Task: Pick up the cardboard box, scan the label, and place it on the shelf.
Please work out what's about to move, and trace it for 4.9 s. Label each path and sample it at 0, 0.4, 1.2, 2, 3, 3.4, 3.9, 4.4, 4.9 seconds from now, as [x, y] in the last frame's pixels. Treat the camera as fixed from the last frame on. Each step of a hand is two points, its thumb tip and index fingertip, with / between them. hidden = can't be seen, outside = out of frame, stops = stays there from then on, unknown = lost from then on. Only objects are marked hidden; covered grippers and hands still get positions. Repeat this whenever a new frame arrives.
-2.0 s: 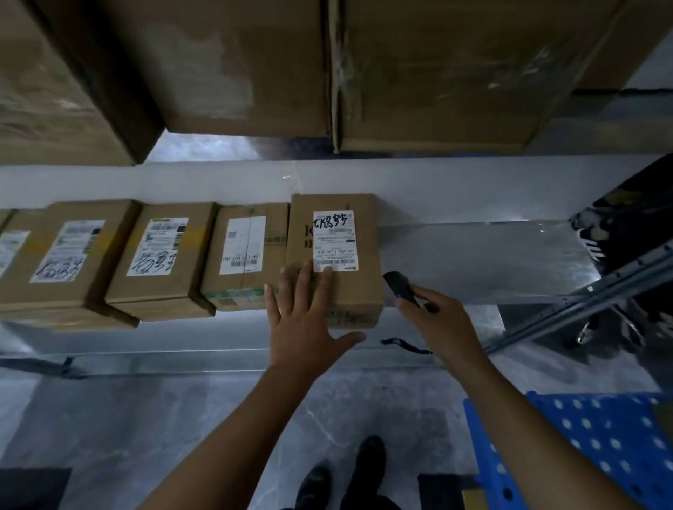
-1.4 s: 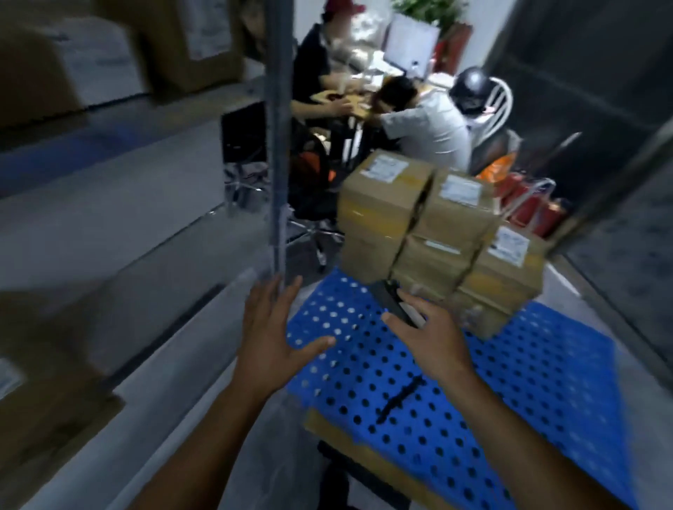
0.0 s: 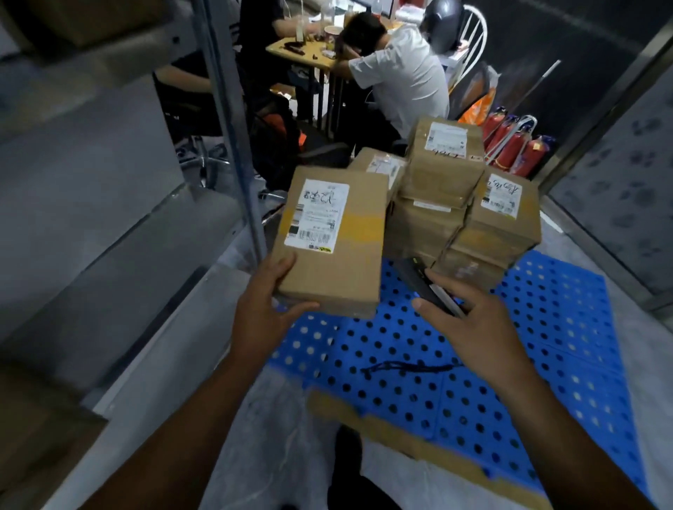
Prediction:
black handheld barcode scanner: [426, 284] [401, 384] [372, 333] [172, 289] [385, 229] [393, 241] [421, 270] [456, 310] [446, 328]
cardboard box with yellow tape stripe: [332, 238] [331, 339] [265, 324] [65, 316] hidden hidden hidden hidden hidden
long cardboard box marked 7786 with red-edged label: [376, 174] [376, 174] [376, 174] [376, 174] [376, 174] [366, 162] [373, 220] [436, 306] [407, 312]
left hand: [318, 302]/[293, 254] [326, 394]/[302, 353] [284, 383]/[244, 355] [193, 330]/[124, 306] [359, 218]/[347, 174] [351, 228]/[355, 202] [338, 277]/[338, 249] [387, 366]/[379, 332] [390, 374]/[371, 320]
right hand: [415, 303]/[423, 268] [400, 407]/[400, 364] [365, 348]/[369, 325] [174, 296]/[171, 288] [377, 236]/[388, 220] [384, 249]/[404, 235] [411, 278]/[425, 257] [454, 319]/[461, 288] [450, 342]/[446, 309]

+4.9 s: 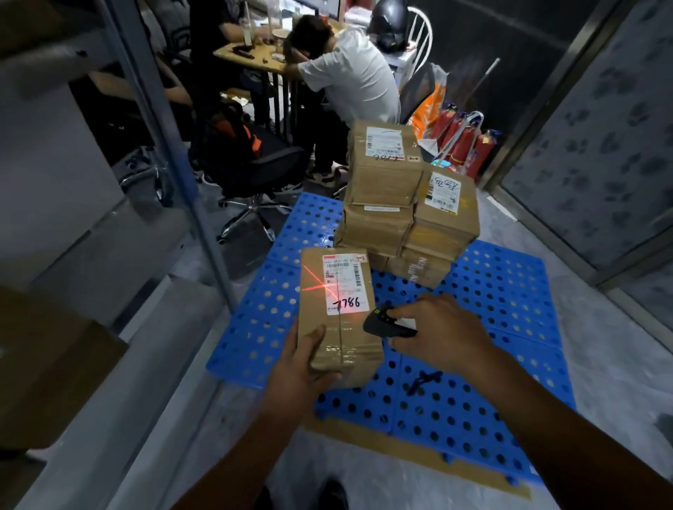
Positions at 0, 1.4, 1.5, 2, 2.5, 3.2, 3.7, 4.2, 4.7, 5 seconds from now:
black handheld barcode scanner: [387, 324] [278, 273] [249, 265] [179, 245] [244, 225] [441, 214] [457, 260] [479, 364] [479, 396] [484, 400]
long cardboard box marked 7786 with red-edged label: [339, 313] [190, 278] [153, 276] [83, 261] [72, 255] [87, 267] [98, 276] stops
small cardboard box with red-and-white sticker: [384, 163] [384, 163] [384, 163] [384, 163] [384, 163] [383, 161] [374, 200] [396, 347] [395, 359] [394, 360]
left hand: [340, 373]/[319, 323] [230, 327]/[181, 308] [200, 316]/[147, 303] [184, 299]/[127, 262] [190, 268]/[112, 240] [390, 197]/[379, 159] [372, 244]/[359, 208] [392, 395]/[384, 362] [387, 411]/[380, 378] [387, 409]/[378, 378]
right hand: [390, 337]/[388, 305] [277, 282]/[272, 268] [248, 274]/[243, 266] [176, 255]/[176, 250] [241, 232]/[237, 218] [429, 217]/[445, 204] [449, 271]/[461, 251] [477, 384]/[478, 352] [484, 414]/[472, 375] [488, 419]/[473, 380]

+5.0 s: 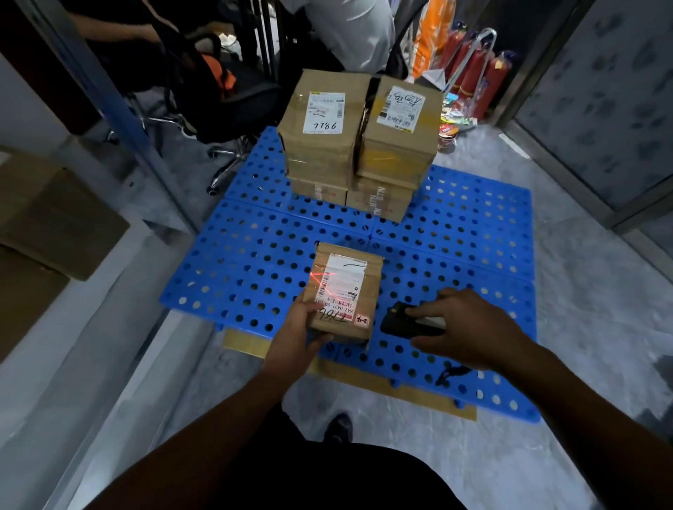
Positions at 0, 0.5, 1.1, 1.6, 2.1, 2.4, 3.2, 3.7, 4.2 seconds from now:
black handheld barcode scanner: [410, 322] [392, 305] [229, 167] [189, 145] [190, 155] [180, 158] [183, 157] [202, 157] [319, 216]
small cardboard box with red-and-white sticker: [344, 291] [317, 291] [136, 158] [114, 157] [110, 159] [103, 160] [65, 147] [52, 139] [69, 153]
left hand: [329, 336]/[319, 306] [317, 332]/[299, 304] [170, 191]/[127, 178] [154, 180]/[116, 176] [145, 188]/[108, 178] [141, 183]/[104, 176] [167, 170]/[78, 152] [167, 157]/[82, 141] [310, 152]/[295, 109]
right hand: [409, 338]/[404, 303] [384, 319]/[387, 297] [219, 176]/[225, 161] [188, 154]/[182, 139] [190, 163]/[187, 151] [179, 168]/[172, 157] [180, 160]/[182, 155] [198, 162]/[201, 153] [314, 225]/[317, 221]

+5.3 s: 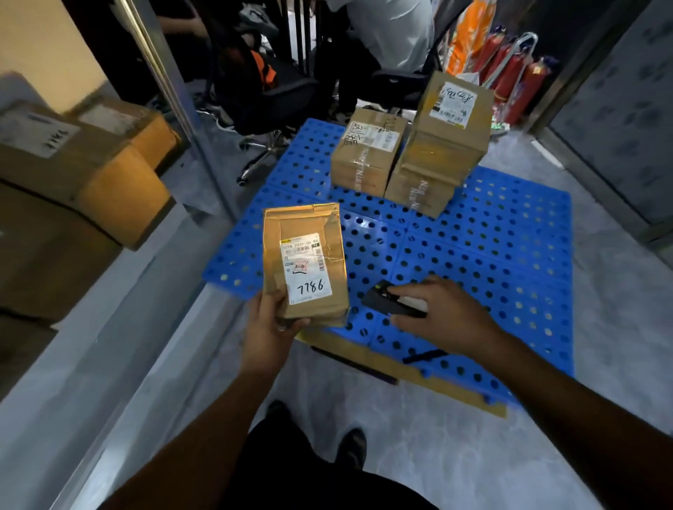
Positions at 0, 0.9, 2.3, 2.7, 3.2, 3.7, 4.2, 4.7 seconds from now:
black handheld barcode scanner: [391, 301] [409, 284] outside outside outside outside outside outside
worn cardboard box marked 7786 with red scribble: [305, 263] [305, 260] outside hidden outside outside outside outside
left hand: [307, 323]/[286, 293] [309, 313]/[287, 286] outside outside outside outside outside outside
right hand: [390, 315]/[389, 283] [411, 301]/[410, 264] outside outside outside outside outside outside

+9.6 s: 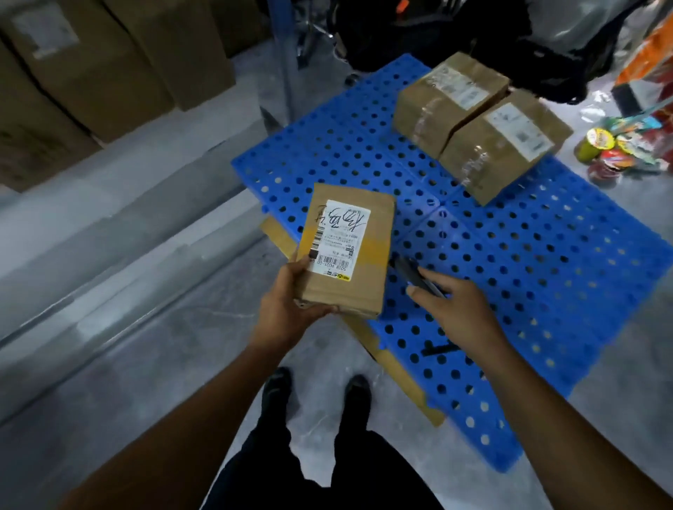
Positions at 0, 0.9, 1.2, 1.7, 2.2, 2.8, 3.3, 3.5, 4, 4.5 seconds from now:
black handheld barcode scanner: [415, 278] outside outside outside outside outside outside outside outside outside
cardboard box with yellow tape stripe: [346, 248] outside outside outside outside outside outside outside outside hidden
left hand: [338, 309]/[310, 264] outside outside outside outside outside outside outside outside outside
right hand: [409, 284]/[419, 262] outside outside outside outside outside outside outside outside outside

